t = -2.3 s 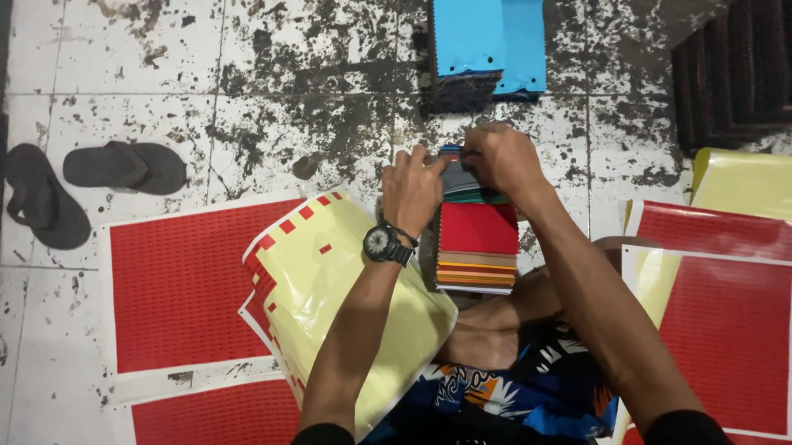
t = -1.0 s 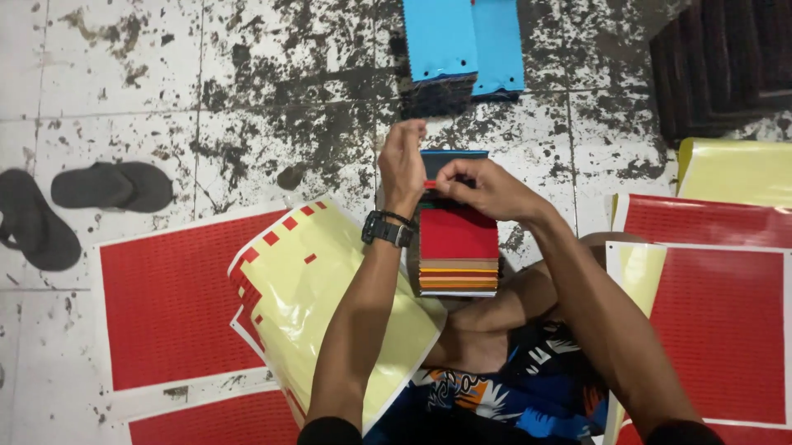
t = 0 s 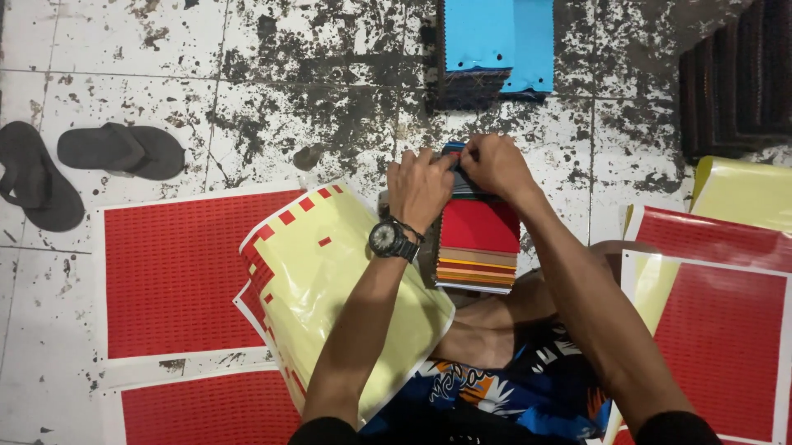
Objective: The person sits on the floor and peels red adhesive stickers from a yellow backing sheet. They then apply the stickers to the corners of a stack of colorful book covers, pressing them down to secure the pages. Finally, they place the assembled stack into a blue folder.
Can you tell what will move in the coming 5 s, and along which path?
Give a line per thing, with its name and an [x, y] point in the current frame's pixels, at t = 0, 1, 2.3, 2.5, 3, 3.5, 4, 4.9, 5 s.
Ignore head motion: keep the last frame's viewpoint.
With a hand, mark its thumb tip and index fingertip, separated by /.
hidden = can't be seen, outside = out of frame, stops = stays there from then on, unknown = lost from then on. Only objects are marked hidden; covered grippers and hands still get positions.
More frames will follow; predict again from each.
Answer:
yellow backing sheet with a few red stickers: [344, 299] [344, 299] [344, 299] [344, 299] [344, 299] [344, 299] [343, 313] [346, 332] [345, 333]
left hand: [444, 171]/[451, 161] [457, 169]/[456, 164] [453, 192]/[456, 185] [453, 189]/[460, 178] [448, 191]/[457, 192] [430, 195]/[452, 180] [267, 308]/[234, 281] [310, 294]/[280, 272] [310, 294]/[278, 270]
right hand: [461, 161]/[463, 161] [488, 175]/[487, 167] [490, 204]/[480, 192] [491, 174]/[482, 166] [498, 201]/[487, 194] [498, 205]/[480, 186] [339, 255]/[314, 240] [280, 257]/[283, 242] [280, 256]/[281, 249]

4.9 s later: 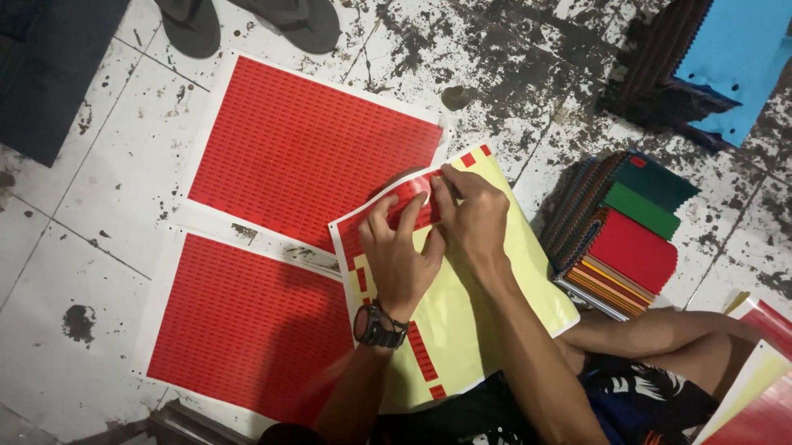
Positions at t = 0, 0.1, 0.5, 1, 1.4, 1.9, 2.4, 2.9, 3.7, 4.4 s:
left hand: [434, 231]/[422, 197] [433, 231]/[423, 193] [421, 199]/[415, 194] [429, 232]/[405, 202] [437, 234]/[441, 193] [437, 237]/[422, 184] [438, 214]/[403, 182] [429, 216]/[380, 178] [424, 206]/[371, 174] [405, 189]/[364, 165]
right hand: [433, 182]/[441, 169] [433, 181]/[437, 174] [442, 219]/[442, 187] [435, 215]/[448, 197] [438, 213]/[446, 203] [439, 222]/[442, 218] [449, 218]/[459, 197] [445, 210]/[450, 204] [431, 208]/[438, 198] [415, 194]/[426, 188]

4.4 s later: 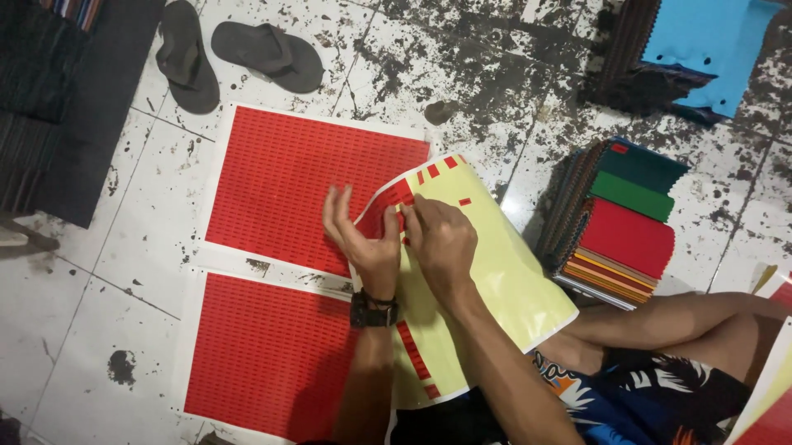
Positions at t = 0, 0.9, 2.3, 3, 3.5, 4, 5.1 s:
yellow backing sheet with a few red stickers: [463, 282] [461, 266] stops
small red sticker: hidden hidden hidden hidden [731, 168] hidden [626, 148]
left hand: [391, 204]/[348, 188] [363, 197]/[323, 189] [382, 207]/[333, 186] [515, 152]/[526, 137] [732, 143]/[730, 168] [621, 139]/[623, 125] [602, 149]/[616, 144]
right hand: [402, 208]/[413, 201] [398, 197]/[407, 187] [385, 212]/[396, 209] [515, 237]/[559, 184] [733, 182]/[728, 174] [639, 157]/[657, 129] [636, 172]/[642, 163]

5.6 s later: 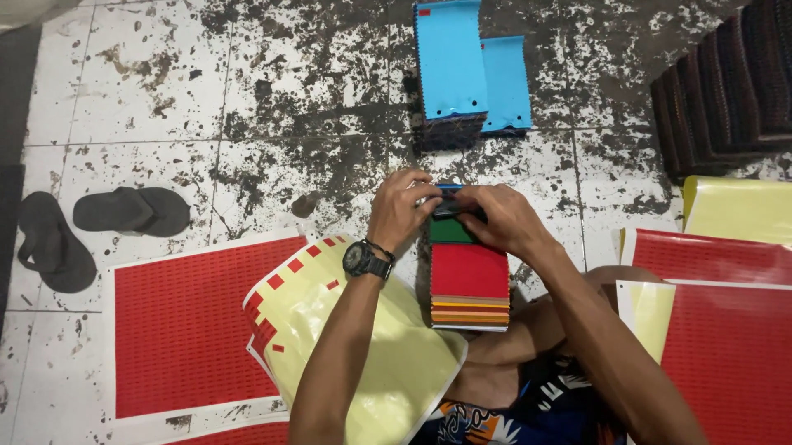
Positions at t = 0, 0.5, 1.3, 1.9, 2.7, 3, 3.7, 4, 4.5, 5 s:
left hand: [439, 198]/[438, 196] [440, 215]/[439, 210] [429, 202]/[427, 197] [437, 200]/[427, 199] [421, 193]/[421, 169] [426, 197]/[429, 170] [426, 201]/[427, 173] [426, 203]/[429, 174] [428, 203]/[427, 199] [425, 204]/[435, 200]
right hand: [460, 219]/[459, 194] [448, 180]/[456, 173] [449, 199]/[449, 197] [462, 199]/[463, 181] [452, 199]/[449, 194] [452, 200]/[447, 193] [450, 196]/[448, 192] [448, 198]/[447, 194] [447, 199]/[446, 197] [456, 200]/[460, 186]

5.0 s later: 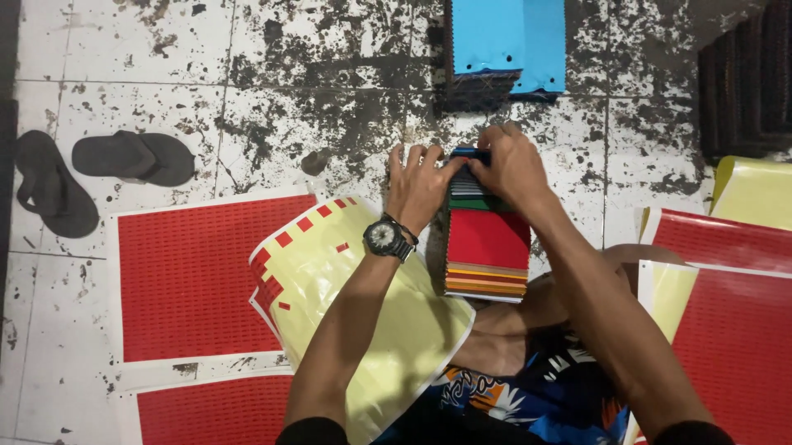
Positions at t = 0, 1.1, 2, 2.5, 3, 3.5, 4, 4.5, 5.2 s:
left hand: [444, 167]/[455, 164] [440, 163]/[460, 140] [438, 170]/[458, 165] [432, 167]/[456, 146] [441, 158]/[445, 126] [452, 170]/[454, 169] [450, 179]/[457, 167] [448, 171]/[459, 161] [456, 128]/[461, 125]
right hand: [476, 166]/[482, 151] [474, 167]/[473, 166] [470, 168]/[473, 168] [485, 159]/[486, 161] [476, 170]/[472, 166] [469, 167]/[467, 168] [465, 172]/[469, 170] [483, 162]/[486, 164] [471, 182]/[466, 182]

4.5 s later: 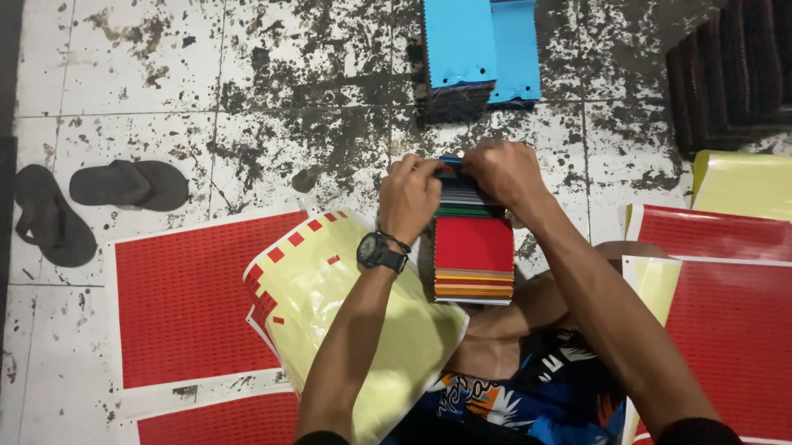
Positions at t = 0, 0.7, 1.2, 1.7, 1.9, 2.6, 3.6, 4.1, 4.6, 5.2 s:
left hand: [431, 179]/[441, 168] [435, 137]/[440, 134] [435, 179]/[434, 174] [431, 182]/[441, 174] [432, 184]/[442, 174] [429, 191]/[440, 163] [425, 198]/[441, 188] [424, 194]/[440, 179] [423, 193]/[439, 171] [422, 167]/[429, 147]
right hand: [465, 168]/[468, 170] [451, 187]/[448, 187] [453, 173]/[454, 172] [454, 181]/[458, 174] [470, 175]/[468, 157] [472, 185]/[471, 166] [466, 170]/[470, 166] [467, 183]/[463, 175] [465, 178]/[465, 177] [465, 186]/[466, 183]

